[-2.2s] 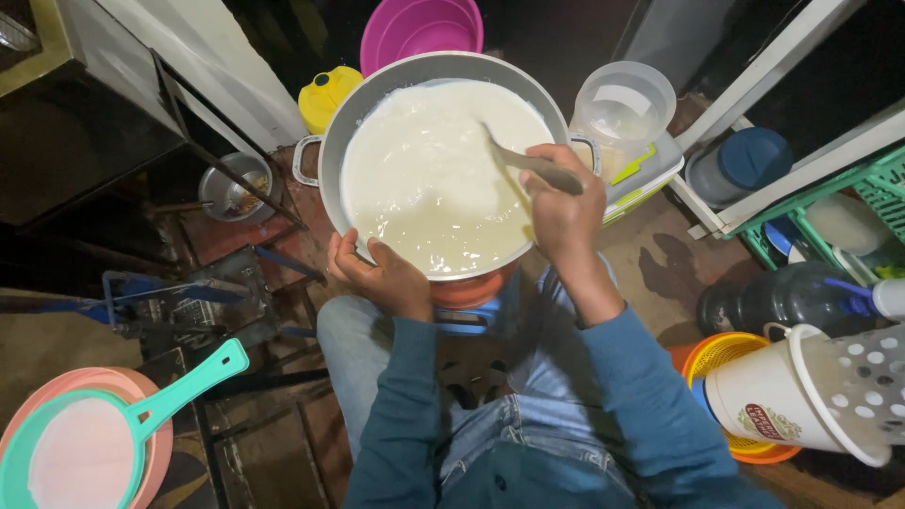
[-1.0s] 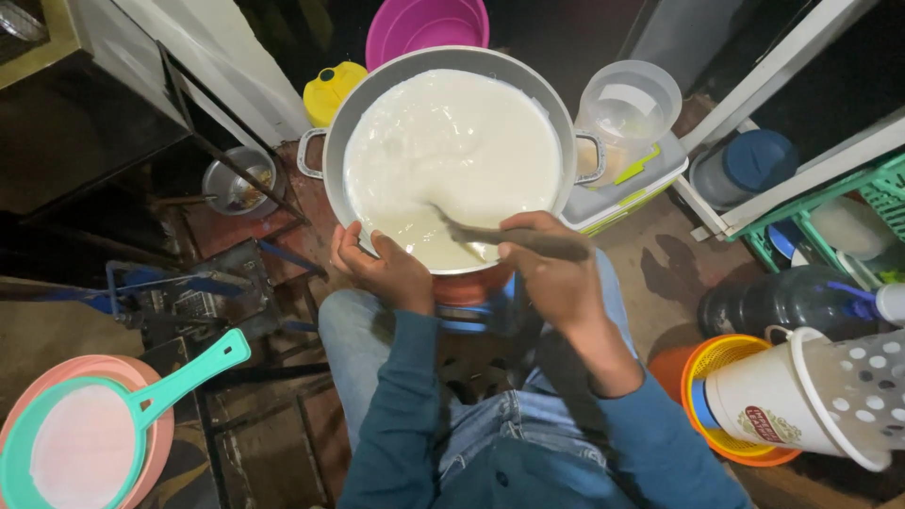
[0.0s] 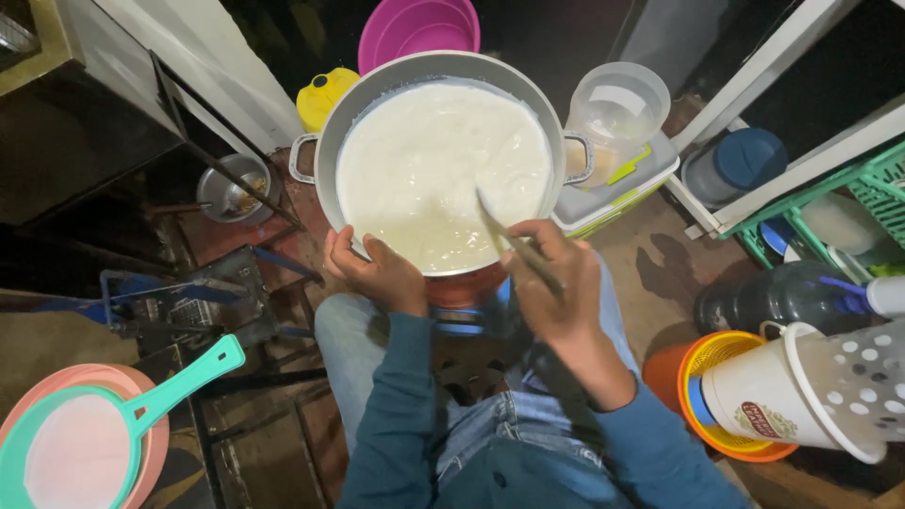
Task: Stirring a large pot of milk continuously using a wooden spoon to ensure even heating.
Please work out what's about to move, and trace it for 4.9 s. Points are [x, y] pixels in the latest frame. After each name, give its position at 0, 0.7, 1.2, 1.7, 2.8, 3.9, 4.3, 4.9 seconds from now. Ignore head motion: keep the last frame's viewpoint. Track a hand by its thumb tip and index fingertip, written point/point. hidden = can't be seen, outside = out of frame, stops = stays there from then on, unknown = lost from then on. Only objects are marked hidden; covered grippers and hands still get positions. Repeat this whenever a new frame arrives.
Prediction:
wooden slotted spatula: [506, 238] [500, 240] [536, 215] [475, 256] [508, 185] [428, 234] [452, 205] [513, 194]
right hand: [510, 256]/[511, 234] [520, 249]/[516, 233] [547, 234]/[544, 216] [475, 277]/[477, 257] [518, 201]/[518, 184] [438, 251]/[430, 234] [467, 222]/[460, 205] [525, 211]/[520, 195]

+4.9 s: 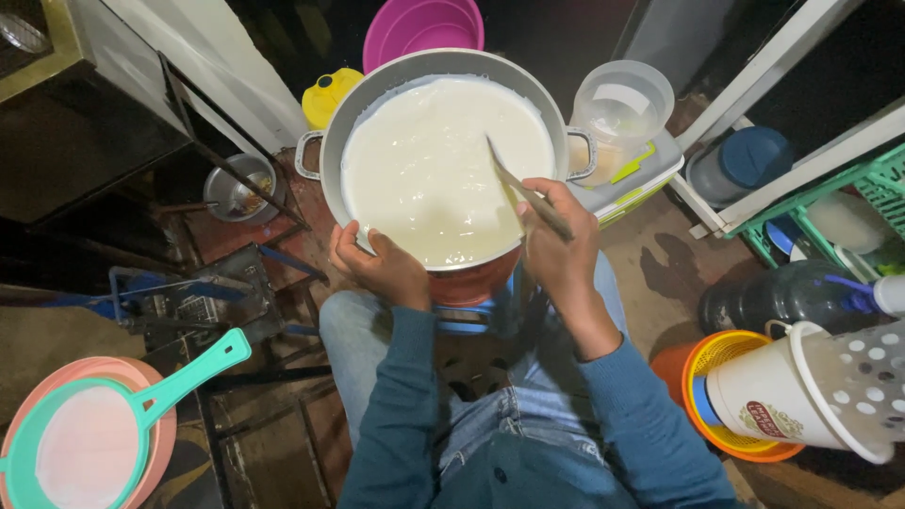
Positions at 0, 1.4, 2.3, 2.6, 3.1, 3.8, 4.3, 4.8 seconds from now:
wooden slotted spatula: [518, 187] [442, 222] [511, 208] [496, 218] [471, 238] [483, 229] stops
right hand: [529, 204]/[525, 188] [453, 244]/[446, 225] [518, 223]/[515, 211] [499, 237]/[499, 222] [471, 254]/[469, 242] [490, 247]/[488, 231] stops

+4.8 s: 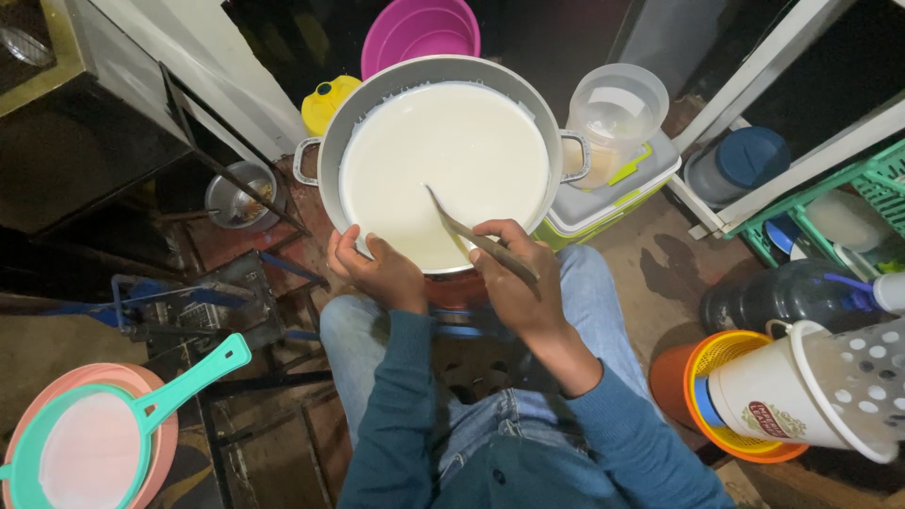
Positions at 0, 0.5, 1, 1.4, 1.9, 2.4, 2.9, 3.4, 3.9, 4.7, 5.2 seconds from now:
wooden slotted spatula: [471, 236] [469, 237] [469, 237] [468, 239] [468, 240] [457, 246] [501, 215] [509, 223] [432, 253] [475, 155] [495, 202]
right hand: [480, 254]/[477, 237] [479, 256]/[474, 239] [475, 258]/[473, 241] [476, 259]/[472, 241] [473, 258]/[470, 242] [468, 258]/[464, 245] [513, 231]/[512, 214] [516, 240]/[512, 227] [429, 272]/[429, 253] [485, 162]/[478, 153] [490, 208]/[493, 199]

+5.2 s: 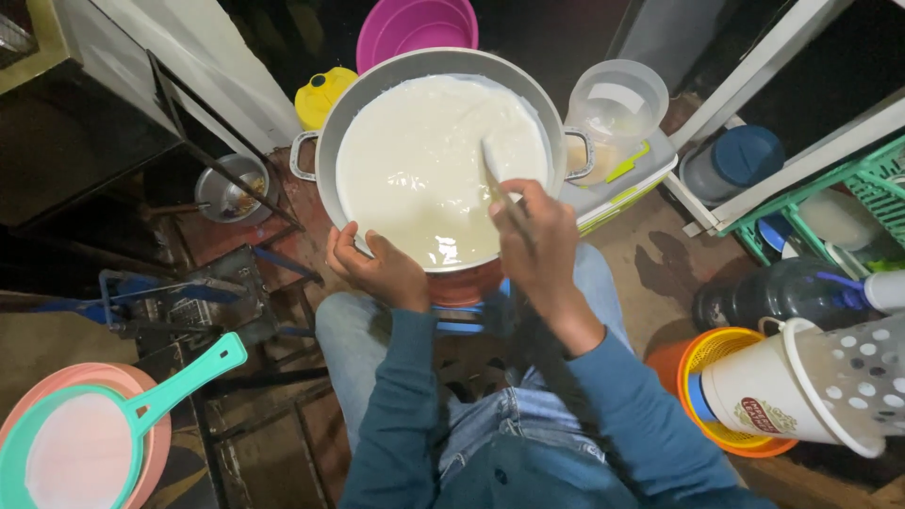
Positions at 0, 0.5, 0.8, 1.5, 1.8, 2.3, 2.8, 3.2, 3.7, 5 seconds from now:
wooden slotted spatula: [503, 197] [442, 237] [473, 225] [527, 192] [527, 201] [568, 215] [586, 293] [563, 350] [583, 322] [607, 214]
left hand: [370, 235]/[354, 226] [372, 237]/[358, 229] [373, 235]/[359, 228] [374, 234]/[358, 227] [373, 226]/[350, 222] [349, 240]/[328, 235] [297, 274]/[362, 198] [295, 280]/[356, 202] [294, 279]/[356, 205] [187, 441]/[419, 238]
right hand: [499, 203]/[501, 194] [440, 253]/[444, 239] [486, 239]/[482, 223] [542, 213]/[544, 195] [541, 222]/[544, 201] [605, 233]/[616, 206] [759, 368]/[746, 303] [696, 417]/[688, 373] [714, 386]/[717, 346] [702, 260]/[712, 235]

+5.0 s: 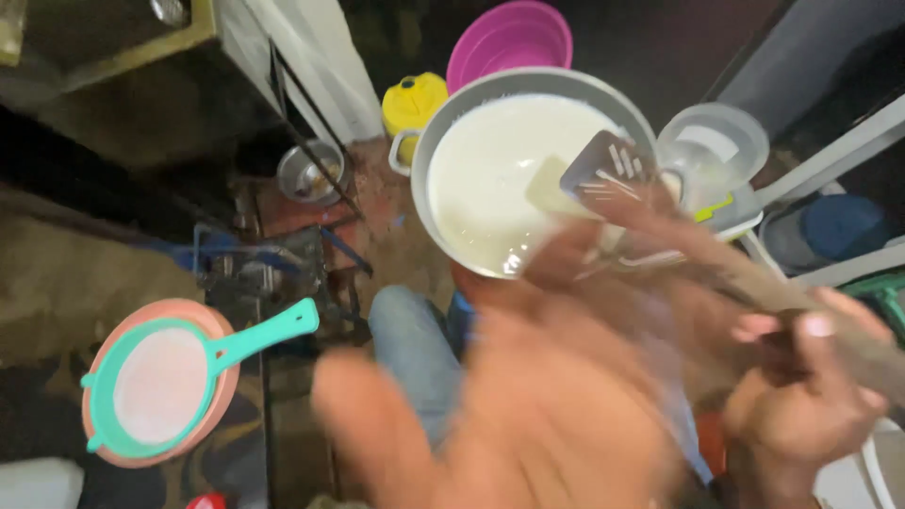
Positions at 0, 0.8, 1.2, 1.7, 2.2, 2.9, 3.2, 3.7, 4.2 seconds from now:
wooden slotted spatula: [707, 254] [558, 241] [616, 212] [568, 169] [508, 216] [518, 190] [582, 174] [622, 237] [551, 274]
left hand: [338, 374]/[588, 233] [473, 233]/[433, 225] [472, 239]/[433, 231] [468, 241]/[432, 237] [466, 242]/[429, 232] [470, 248]/[430, 233] [471, 248]/[431, 239] [470, 248]/[430, 243] [467, 242]/[429, 236]
right hand: [813, 319]/[824, 296] [571, 261]/[576, 239] [629, 231]/[638, 213] [564, 184]/[569, 172] [512, 235]/[509, 214] [524, 202]/[525, 181] [585, 185]/[592, 165] [621, 251]/[623, 241] [559, 292]/[559, 274]

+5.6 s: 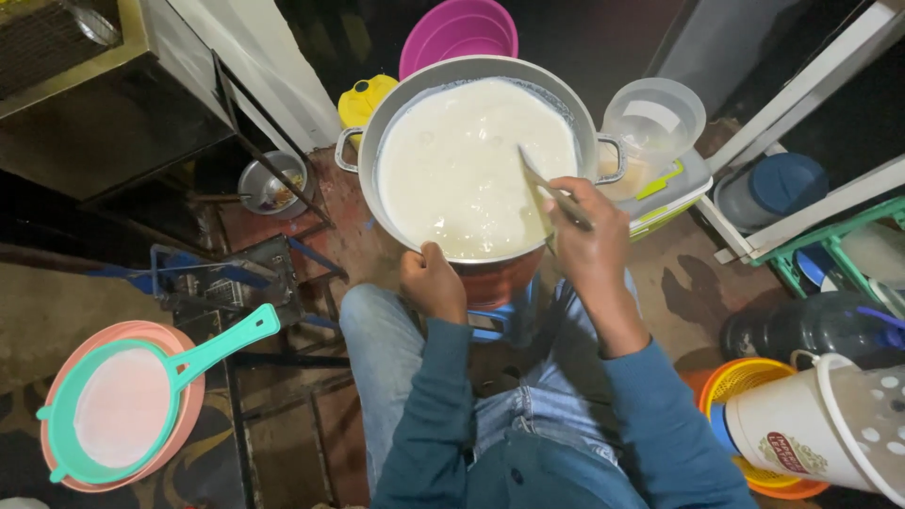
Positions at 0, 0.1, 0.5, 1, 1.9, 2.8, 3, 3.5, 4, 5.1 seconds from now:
wooden slotted spatula: [544, 185] [532, 186] [475, 215] [453, 206] [548, 205] [525, 238] [548, 227] [560, 223] [504, 256] [559, 162]
left hand: [429, 248]/[436, 271] [431, 249]/[438, 270] [431, 244]/[432, 265] [427, 243]/[383, 232] stops
right hand: [550, 203]/[551, 187] [534, 201]/[534, 188] [478, 229]/[476, 219] [459, 222]/[456, 206] [549, 215]/[554, 205] [530, 253]/[531, 233] [556, 239]/[560, 222] [559, 237]/[562, 221] [496, 272]/[498, 258] [563, 171]/[567, 156]

